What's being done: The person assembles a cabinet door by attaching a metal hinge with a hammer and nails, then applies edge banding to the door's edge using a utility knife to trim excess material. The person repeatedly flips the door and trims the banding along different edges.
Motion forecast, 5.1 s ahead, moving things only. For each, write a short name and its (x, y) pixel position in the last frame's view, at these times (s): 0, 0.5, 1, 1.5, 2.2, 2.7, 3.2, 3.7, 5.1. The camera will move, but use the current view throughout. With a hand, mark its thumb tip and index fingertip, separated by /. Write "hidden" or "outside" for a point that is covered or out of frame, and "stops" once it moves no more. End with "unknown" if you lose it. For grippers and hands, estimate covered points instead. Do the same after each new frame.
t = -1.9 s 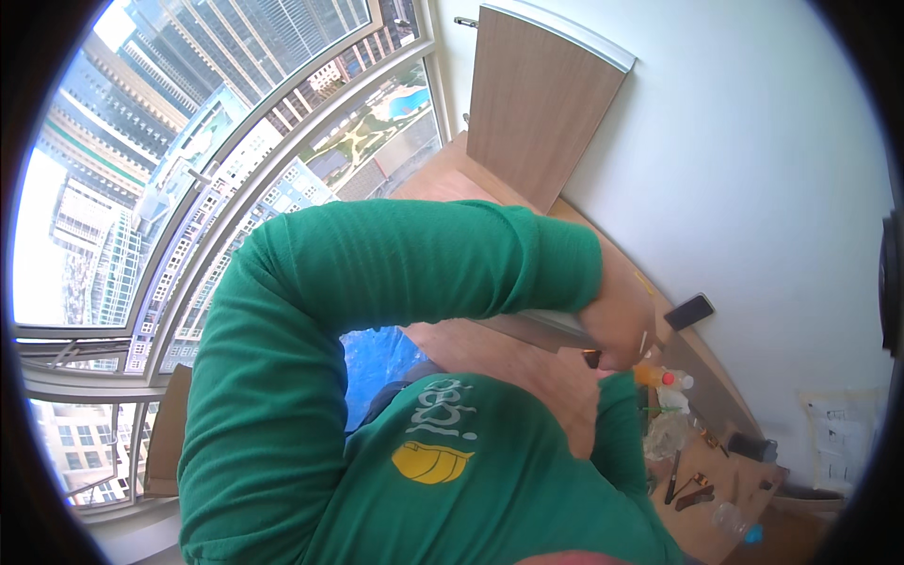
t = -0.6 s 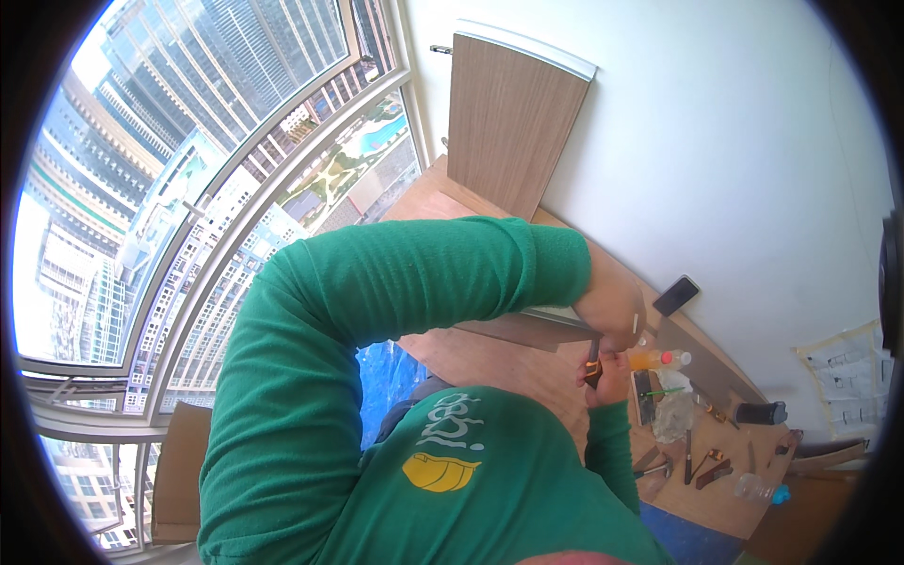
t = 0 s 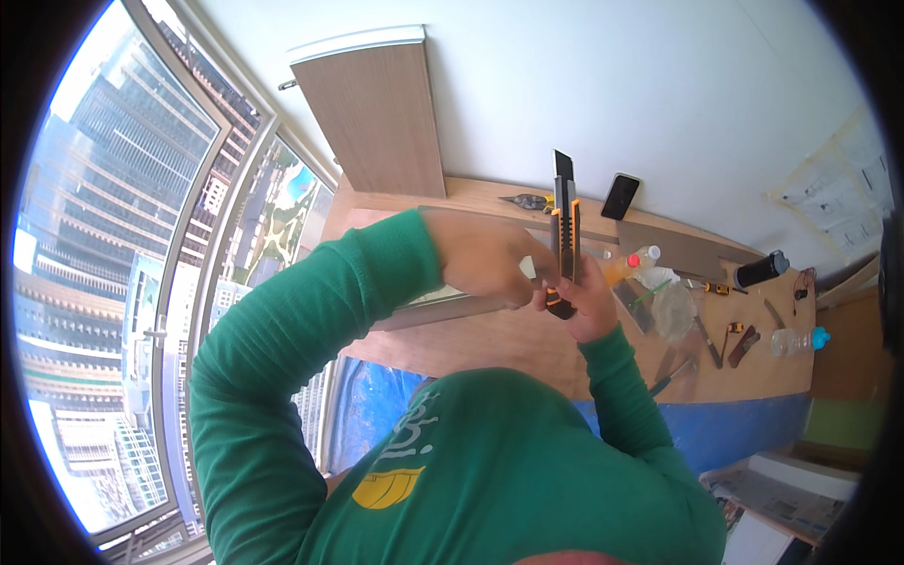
wood-grain cabinet door with metal handle strip and hinges: (441, 307) (443, 309) (448, 303) (440, 293) (434, 300) (441, 295) (433, 313) (431, 315) (454, 277)
black and orange utility knife: (565, 237) (583, 241) (588, 253) (590, 241) (465, 268) (541, 295) (461, 312) (491, 343) (579, 306)
left hand: (515, 298)/(540, 281) (507, 300)/(538, 280) (562, 264)/(559, 238) (522, 207)/(515, 207) (489, 187)/(477, 189) (489, 191)/(477, 194) (497, 216)/(482, 213) (504, 217)/(489, 211) (537, 227)/(519, 217)
right hand: (564, 274)/(558, 262) (589, 272)/(573, 279) (605, 310)/(572, 300) (591, 315)/(597, 253) (526, 337)/(489, 284) (577, 372)/(580, 302) (510, 348)/(478, 362) (531, 367)/(511, 375) (590, 316)/(568, 316)

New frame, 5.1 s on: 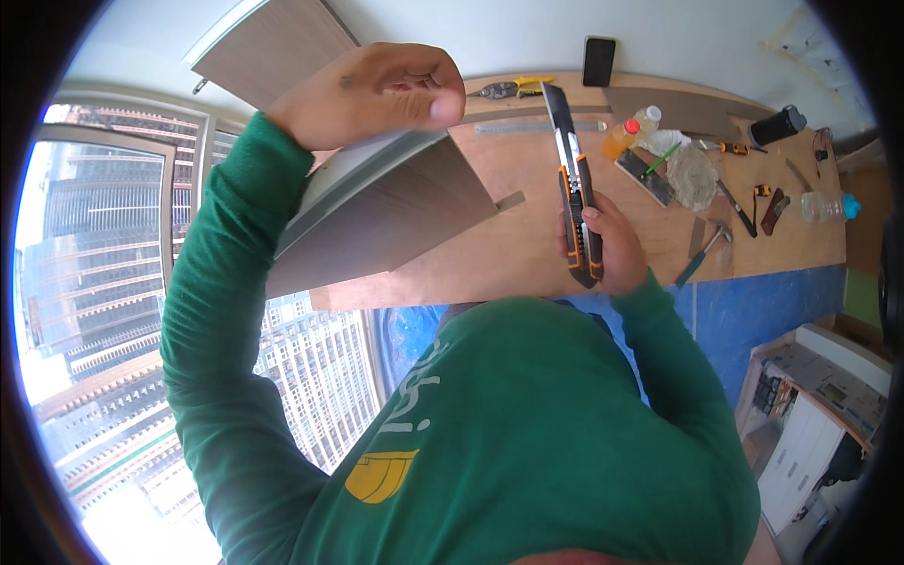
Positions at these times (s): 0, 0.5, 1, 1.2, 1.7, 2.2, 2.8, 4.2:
wood-grain cabinet door with metal handle strip and hinges: (384, 209) (414, 188) (417, 167) (416, 161) (417, 162) (416, 168) (440, 182) (454, 218)
black and orange utility knife: (575, 191) (532, 233) (512, 233) (512, 234) (512, 235) (512, 234) stops
left hand: (458, 108)/(451, 107) (390, 164)/(459, 144) (388, 141)/(447, 125) (383, 135)/(443, 118) (380, 135)/(445, 116) (392, 143)/(451, 122) (419, 185)/(473, 151) (393, 203)/(446, 119)
right hand: (591, 200)/(565, 206) (534, 246)/(535, 255) (512, 241)/(522, 247) (512, 242)/(522, 247) (515, 243)/(520, 239) (514, 243)/(520, 239) (510, 241)/(516, 238) (509, 239)/(513, 235)

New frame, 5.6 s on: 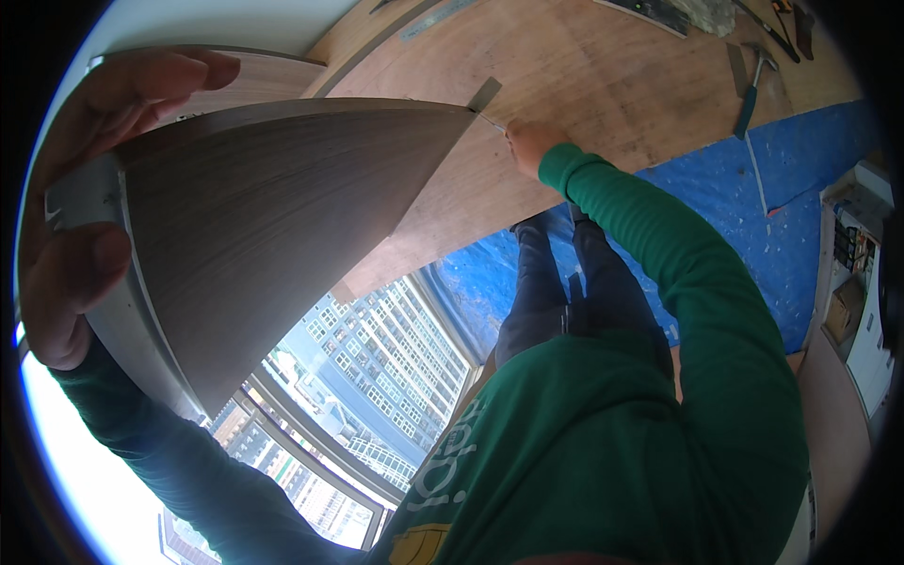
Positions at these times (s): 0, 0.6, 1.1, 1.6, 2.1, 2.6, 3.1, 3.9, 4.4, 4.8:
wood-grain cabinet door with metal handle strip and hinges: (275, 219) (272, 214) (254, 224) (255, 207) (261, 217) (262, 235) (255, 239) (270, 236) (256, 253) (246, 269)
left hand: (128, 255)/(177, 77) (126, 280)/(185, 83) (122, 286)/(182, 125) (118, 269)/(177, 138) (124, 271)/(174, 170) (113, 270)/(163, 176) (139, 262)/(185, 180) (138, 294)/(187, 184) (131, 280)/(186, 186) (142, 307)/(204, 195)
right hand: (518, 142)/(518, 136) (525, 146)/(525, 140) (531, 155)/(531, 149) (519, 147)/(523, 140) (514, 142)/(515, 135) (524, 144)/(521, 136) (531, 150)/(534, 143) (515, 138)/(512, 129) (531, 154)/(531, 147) (516, 137)/(515, 127)

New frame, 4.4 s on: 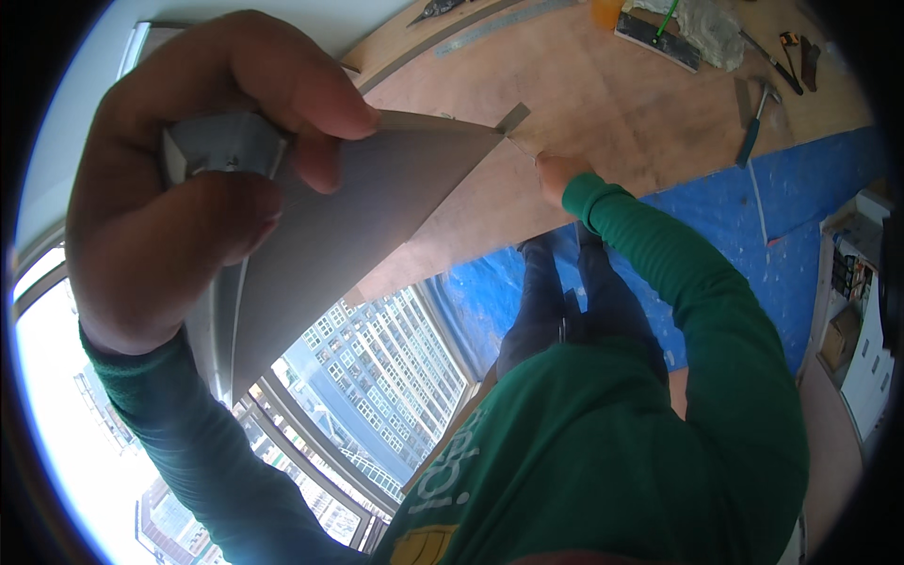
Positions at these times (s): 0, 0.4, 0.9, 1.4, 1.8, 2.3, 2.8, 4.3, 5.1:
wood-grain cabinet door with metal handle strip and hinges: (346, 219) (349, 225) (337, 225) (311, 258) (276, 301) (282, 252) (359, 195) (330, 227) (373, 216)
black and orange utility knife: (535, 157) (522, 145) (522, 145) (534, 157) (569, 161) (581, 124) (597, 85) (661, 55) (661, 55)
short brown edge banding offcut: (513, 119) (513, 119) (513, 119) (513, 119) (513, 119) (513, 119) (513, 119) (624, 45) (636, 39)
left hand: (198, 229)/(289, 145) (216, 252)/(323, 152) (215, 243)/(324, 143) (231, 218)/(334, 135) (286, 176)/(394, 115) (260, 181)/(315, 103) (229, 197)/(195, 217) unknown
right hand: (547, 173)/(547, 167) (535, 156)/(534, 147) (535, 158)/(532, 150) (546, 172)/(545, 164) (565, 164)/(573, 154) (577, 133)/(580, 119) (573, 90)/(576, 79) (634, 40)/(614, 44) (642, 31)/(623, 39)

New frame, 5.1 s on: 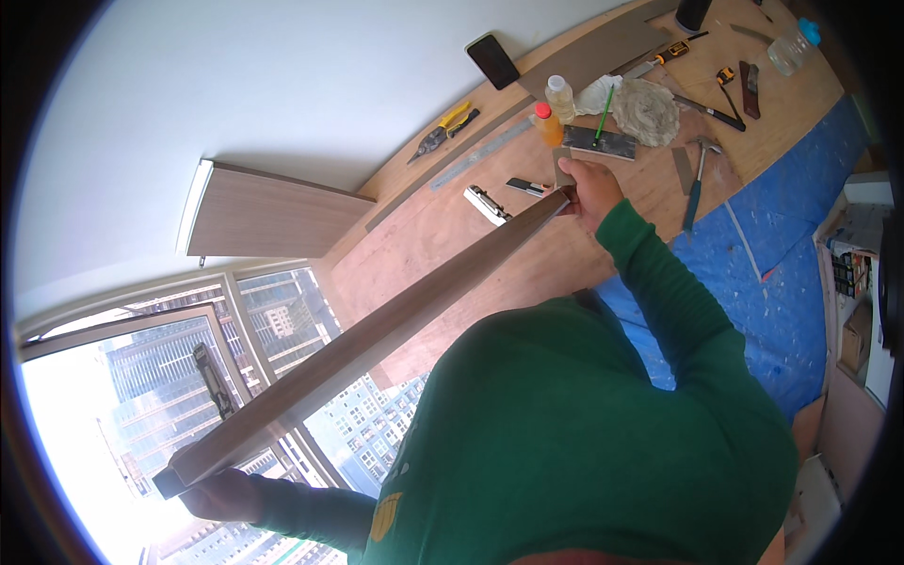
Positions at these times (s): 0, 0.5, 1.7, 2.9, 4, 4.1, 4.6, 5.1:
wood-grain cabinet door with metal handle strip and hinges: (381, 335) (380, 343) (372, 344) (367, 349) (316, 335) (299, 348) (355, 307) (378, 287)
short brown edge banding offcut: (562, 165) (572, 143) (578, 174) (549, 217) hidden hidden hidden hidden
left hand: (172, 470)/(189, 451) (177, 460)/(190, 449) (168, 465)/(177, 460) (189, 425)/(187, 417) (212, 348)/(209, 358) (217, 352)/(207, 361) (299, 332)/(260, 331) (388, 333)/(322, 312)
right hand: (563, 160)/(552, 169) (572, 138)/(566, 162) (587, 165)/(562, 185) (550, 212)/(542, 222) (553, 249)/(559, 245) (530, 254)/(533, 243) (478, 302)/(472, 278) (486, 296)/(466, 257)

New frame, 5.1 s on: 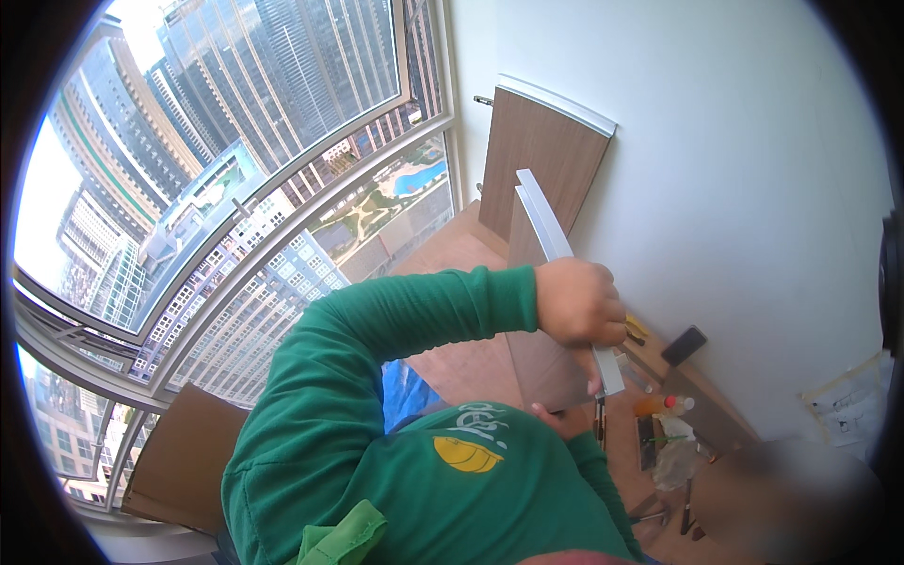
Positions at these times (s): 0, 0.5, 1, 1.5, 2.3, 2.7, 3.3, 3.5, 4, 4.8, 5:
wood-grain cabinet door with metal handle strip and hinges: (551, 332) (522, 313) (471, 306) (469, 306) (470, 312) (482, 314) (487, 319) (484, 319) (477, 315) (483, 323) (488, 324)
left hand: (586, 386)/(593, 327) (547, 317)/(555, 266) (477, 325)/(486, 309) (439, 331)/(477, 301) (448, 347)/(482, 295) (450, 331)/(495, 295) (499, 303)/(528, 242) (495, 298)/(525, 246) (491, 284)/(480, 228) (513, 283)/(514, 258) (513, 284)/(525, 258)
right hand: (535, 411)/(554, 381) (507, 404)/(509, 374) (547, 394)/(545, 390) (558, 411)/(558, 420) (514, 398)/(516, 366) (523, 393)/(525, 369) (516, 387)/(531, 380) (514, 389)/(536, 385) (511, 382)/(520, 370) (598, 399)/(602, 390) (608, 394)/(611, 386)

